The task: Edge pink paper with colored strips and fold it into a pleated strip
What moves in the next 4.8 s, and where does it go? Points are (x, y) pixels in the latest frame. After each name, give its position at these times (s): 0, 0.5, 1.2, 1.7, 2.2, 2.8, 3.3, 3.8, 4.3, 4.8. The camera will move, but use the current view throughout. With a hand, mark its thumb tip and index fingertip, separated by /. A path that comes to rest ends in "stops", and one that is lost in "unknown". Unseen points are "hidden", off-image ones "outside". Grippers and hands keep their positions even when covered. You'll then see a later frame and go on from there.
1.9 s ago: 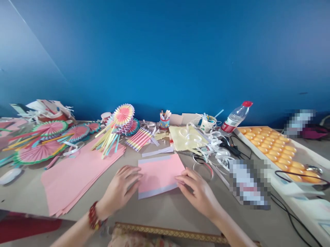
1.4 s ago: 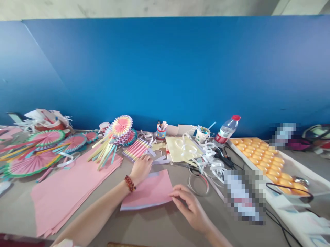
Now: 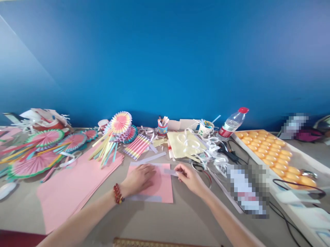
pink paper sheet with lavender edges: (151, 184) (147, 206) stops
lavender paper edging strip: (164, 171) (159, 183) (159, 180) stops
left hand: (153, 181)/(158, 172) (153, 198)/(158, 188) (153, 193)/(157, 186) (153, 193)/(161, 182) (154, 193)/(160, 182) (154, 194)/(160, 182) (154, 194)/(160, 183) (154, 194)/(160, 183) (155, 195)/(159, 187) (156, 196)/(162, 185)
right hand: (178, 172)/(175, 173) (172, 180)/(171, 182) (170, 177)/(169, 179) stops

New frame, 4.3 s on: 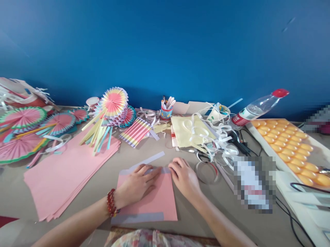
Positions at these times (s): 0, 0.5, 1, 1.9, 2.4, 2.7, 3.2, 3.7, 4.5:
lavender paper edging strip: (160, 169) (161, 170) (163, 170) (166, 171) stops
left hand: (155, 185)/(159, 177) (156, 187)/(163, 176) (162, 190)/(169, 178) (164, 191)/(172, 180) (164, 191)/(172, 181) (162, 185)/(170, 174) (163, 187)/(171, 177) stops
right hand: (174, 168)/(169, 169) (172, 167)/(170, 170) (179, 169)/(176, 168) (184, 176)/(179, 174) (180, 173)/(176, 167) (177, 176)/(171, 170) (182, 172)/(172, 171) (180, 175)/(171, 175) (179, 174)/(171, 175)

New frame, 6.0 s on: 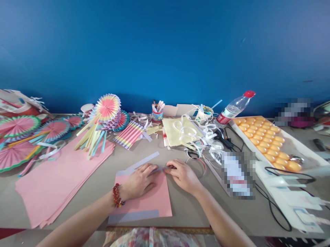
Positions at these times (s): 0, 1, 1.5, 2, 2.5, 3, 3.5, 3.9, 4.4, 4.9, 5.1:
small lavender paper scrap: hidden hidden hidden hidden hidden hidden (167, 169) (167, 169) (167, 170) (178, 173) (178, 176)
left hand: (154, 183)/(160, 174) (155, 182)/(160, 176) (155, 181)/(160, 174) (156, 182)/(161, 174) (155, 181)/(161, 173) (152, 178)/(156, 174) (156, 181)/(163, 172) (157, 178)/(160, 176) (156, 177)/(161, 175) (155, 178)/(162, 171) (147, 173)/(155, 167)
right hand: (171, 171)/(163, 171) (171, 171)/(164, 169) (173, 178)/(163, 171) (174, 174)/(163, 169) (177, 179)/(166, 177) (163, 171)/(159, 161) (173, 166)/(167, 160) (170, 165)/(167, 164) (173, 168)/(169, 166) (183, 171)/(180, 169) (183, 174)/(179, 173)

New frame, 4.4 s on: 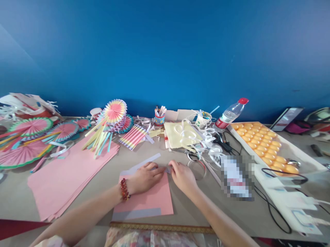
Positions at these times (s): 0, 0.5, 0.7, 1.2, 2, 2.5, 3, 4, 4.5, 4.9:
pink paper sheet with lavender edges: (144, 193) (144, 192) (144, 193) (144, 193) (144, 193) (144, 193) (144, 193) (144, 193) (146, 188) (146, 186)
small lavender paper scrap: (169, 169) (178, 172) (179, 175) (176, 167) (161, 143) (159, 145) stops
lavender paper edging strip: hidden hidden hidden hidden hidden hidden hidden (170, 180) (170, 194) (169, 197)
left hand: (158, 177)/(162, 175) (157, 177)/(164, 170) (149, 172)/(157, 166) (142, 162)/(143, 159) (144, 162)/(144, 162) (135, 151)/(136, 143) (130, 145)/(131, 137) (172, 171)/(170, 171) (160, 207)/(166, 196) (159, 204)/(165, 196)
right hand: (174, 168)/(170, 167) (184, 171)/(180, 170) (183, 174)/(180, 173) (181, 165)/(176, 166) (163, 146)/(158, 140) (151, 148)/(150, 142) (164, 145)/(160, 138) (177, 166)/(177, 165) (178, 191)/(175, 193) (177, 194)/(172, 195)

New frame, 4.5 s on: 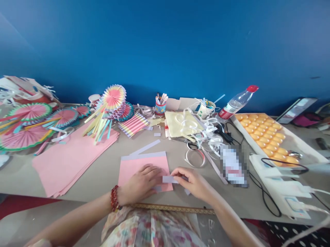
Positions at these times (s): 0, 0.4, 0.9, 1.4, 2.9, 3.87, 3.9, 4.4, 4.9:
lavender paper edging strip: (168, 179) (167, 181) (167, 185) stops
left hand: (158, 190)/(164, 181) (157, 187)/(163, 180) (154, 188)/(161, 183) (153, 189)/(163, 186) (152, 192)/(166, 185) stops

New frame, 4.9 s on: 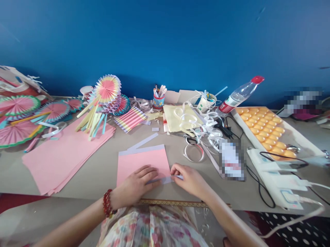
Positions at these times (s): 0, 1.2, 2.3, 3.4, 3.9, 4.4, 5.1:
pink paper sheet with lavender edges: (143, 167) (143, 167) (143, 166) (145, 161) stops
lavender paper edging strip: (166, 180) (166, 180) (167, 180) (166, 182) (164, 179) (161, 179) (159, 179)
left hand: (150, 189)/(163, 181) (151, 187)/(163, 181) (156, 196)/(164, 182) (158, 190)/(164, 183) (156, 174)/(158, 177) (146, 173)/(149, 175) (142, 174)/(144, 176)
right hand: (175, 178)/(173, 176) (175, 177)/(173, 175) (176, 177)/(175, 177) (174, 184)/(169, 182) (168, 176)/(165, 174) (171, 183)/(167, 179) (170, 185)/(165, 181)

